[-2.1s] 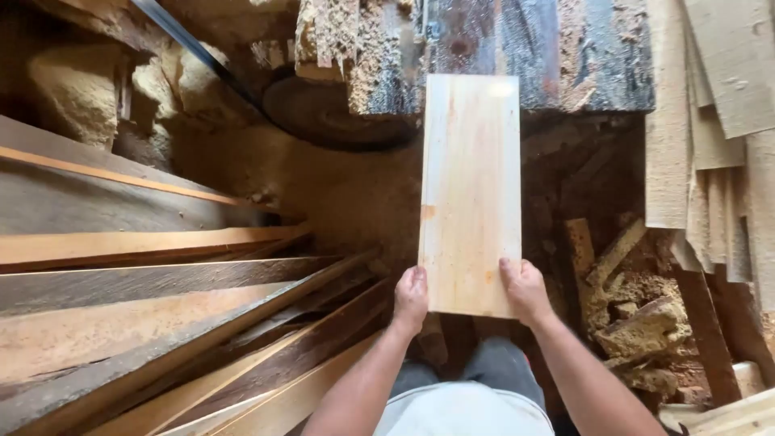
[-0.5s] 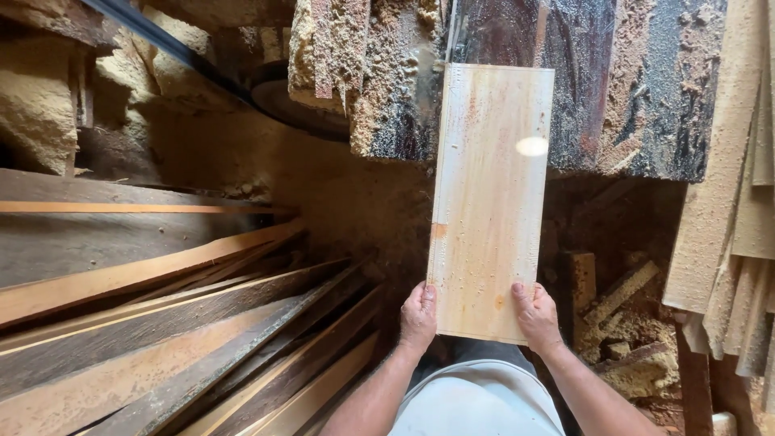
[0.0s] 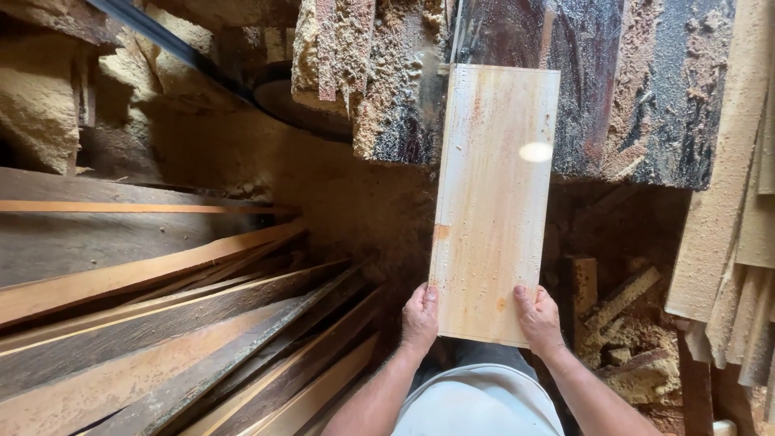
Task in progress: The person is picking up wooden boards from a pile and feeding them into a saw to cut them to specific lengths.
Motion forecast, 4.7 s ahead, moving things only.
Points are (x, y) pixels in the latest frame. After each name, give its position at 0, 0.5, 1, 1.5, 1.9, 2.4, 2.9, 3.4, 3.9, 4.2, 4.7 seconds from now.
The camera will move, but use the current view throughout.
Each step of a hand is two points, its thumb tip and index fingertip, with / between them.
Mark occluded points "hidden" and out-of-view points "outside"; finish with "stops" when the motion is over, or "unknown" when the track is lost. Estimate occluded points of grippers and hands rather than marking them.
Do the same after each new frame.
pale rectangular wooden board: (494, 202) (494, 195) (496, 186) (496, 176) (498, 169) (499, 160) (500, 149) (501, 134) (503, 118) (504, 109) (504, 94)
left hand: (433, 286)/(436, 280) (430, 279)/(434, 275) (432, 268)/(436, 265) (435, 260)/(438, 256) (435, 253)/(439, 251) (435, 241)/(439, 240) (436, 229)/(439, 228) (439, 214)/(443, 214) (442, 199)/(447, 200) (441, 190)/(445, 193) (440, 176)/(446, 181)
right hand: (520, 281)/(522, 288) (516, 274)/(519, 283) (519, 263)/(521, 274) (521, 253)/(522, 265) (521, 245)/(523, 257) (521, 234)/(522, 248) (523, 221)/(524, 235) (526, 206)/(527, 221) (527, 189)/(529, 205) (526, 182)/(529, 198) (525, 168)/(526, 184)

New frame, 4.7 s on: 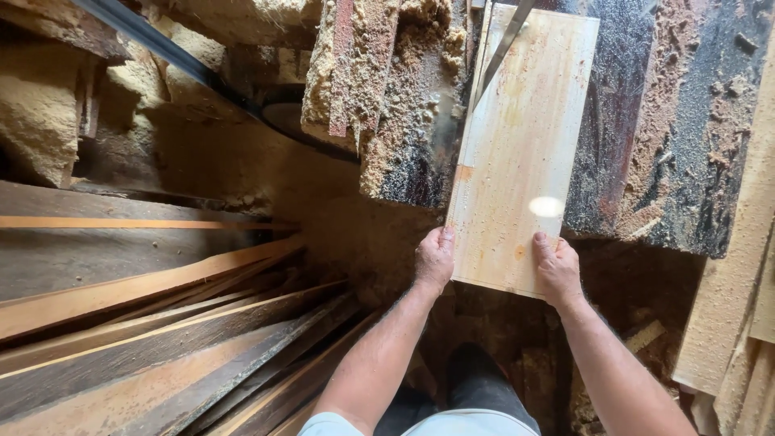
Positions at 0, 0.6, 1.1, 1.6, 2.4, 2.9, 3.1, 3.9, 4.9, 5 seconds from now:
pale rectangular wooden board: (521, 149) (517, 136) (523, 138) (529, 165) (528, 101) (530, 90) (529, 82) (531, 63) (540, 33) (541, 30)
left hand: (448, 227)/(453, 230) (449, 213)/(452, 221) (454, 270)/(438, 240) (456, 257)/(442, 223) (461, 234)/(447, 203) (461, 222)/(448, 192) (462, 216)/(449, 186) (465, 196)/(452, 166) (476, 165)/(460, 136) (474, 163)/(460, 136)
right hand: (537, 226)/(537, 241) (538, 217)/(538, 223) (495, 295)/(535, 232) (497, 270)/(532, 213) (504, 248)/(538, 189) (504, 237)/(539, 177) (506, 231)/(540, 172) (509, 210)/(542, 152) (516, 182)/(550, 120) (516, 179)/(550, 117)

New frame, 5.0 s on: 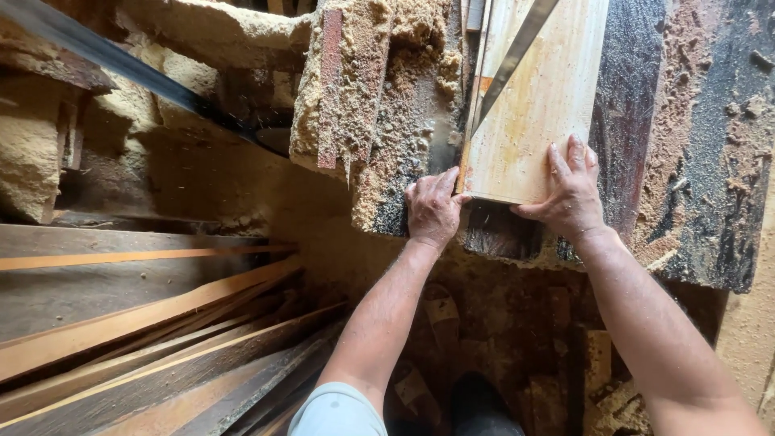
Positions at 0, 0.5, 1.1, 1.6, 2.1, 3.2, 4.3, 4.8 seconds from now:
pale rectangular wooden board: (539, 58) (540, 51) (545, 37) (546, 23) (545, 12) outside (612, 260) (602, 239)
left hand: (471, 197)/(456, 168) (472, 187)/(457, 163) (476, 169)/(454, 163) (472, 171)/(453, 167) (473, 172)/(454, 168) (575, 166)/(547, 127) (459, 317)/(442, 295) (450, 285)/(436, 242)
right hand: (516, 213)/(552, 149) (506, 200)/(539, 137) (510, 180)/(544, 118) (509, 172)/(547, 110) (513, 159)/(548, 97) (599, 121)/(640, 101) (514, 366)/(512, 354) (715, 254)/(773, 265)

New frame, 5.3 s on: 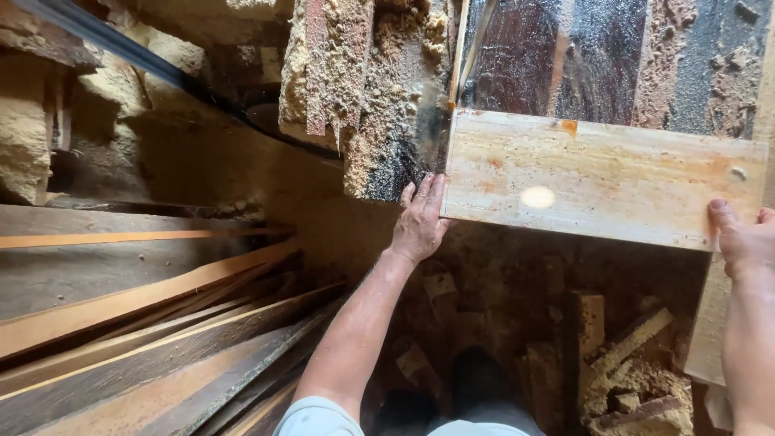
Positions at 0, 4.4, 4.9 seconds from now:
pale rectangular wooden board: (602, 179) (611, 77) (611, 65)
left hand: (451, 220)/(440, 178) (487, 116)/(502, 133) (491, 103)/(501, 118)

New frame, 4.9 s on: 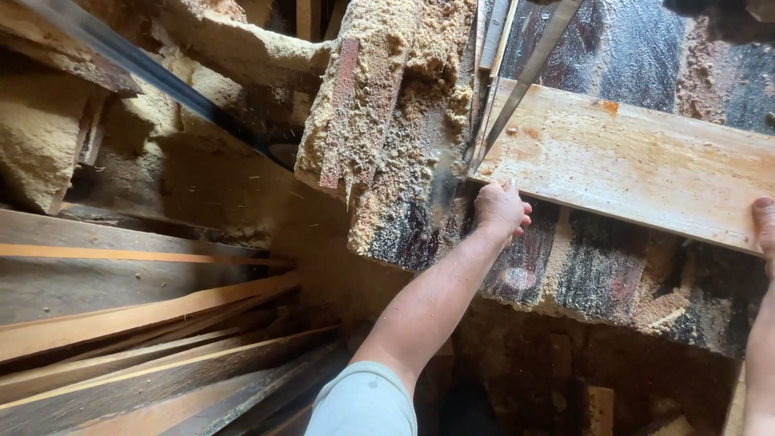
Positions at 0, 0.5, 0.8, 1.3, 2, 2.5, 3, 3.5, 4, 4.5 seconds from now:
pale rectangular wooden board: (636, 163) (648, 194) (605, 304) (561, 301) (599, 309) (616, 284) (615, 277) stops
left hand: (509, 181)/(518, 196) (563, 224)/(551, 203) outside/(551, 432) (396, 325)/(380, 314) (429, 336)/(425, 291) (443, 302)/(447, 260) (443, 294)/(447, 251) (446, 291)/(448, 251) stops

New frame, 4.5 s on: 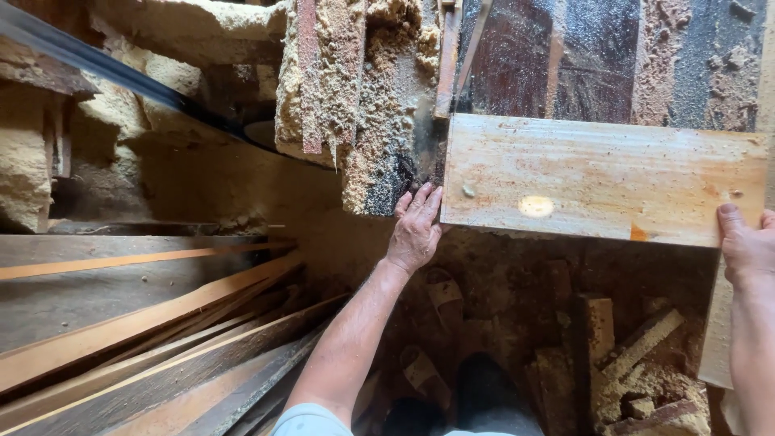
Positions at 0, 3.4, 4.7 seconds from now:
pale rectangular wooden board: (602, 180) (612, 95) (621, 84)
left hand: (443, 224)/(440, 190) (457, 147)/(449, 156) (530, 123)/(512, 106)
right hand: (726, 201)/(760, 208) (733, 110)/(751, 106) (730, 128)/(767, 147)

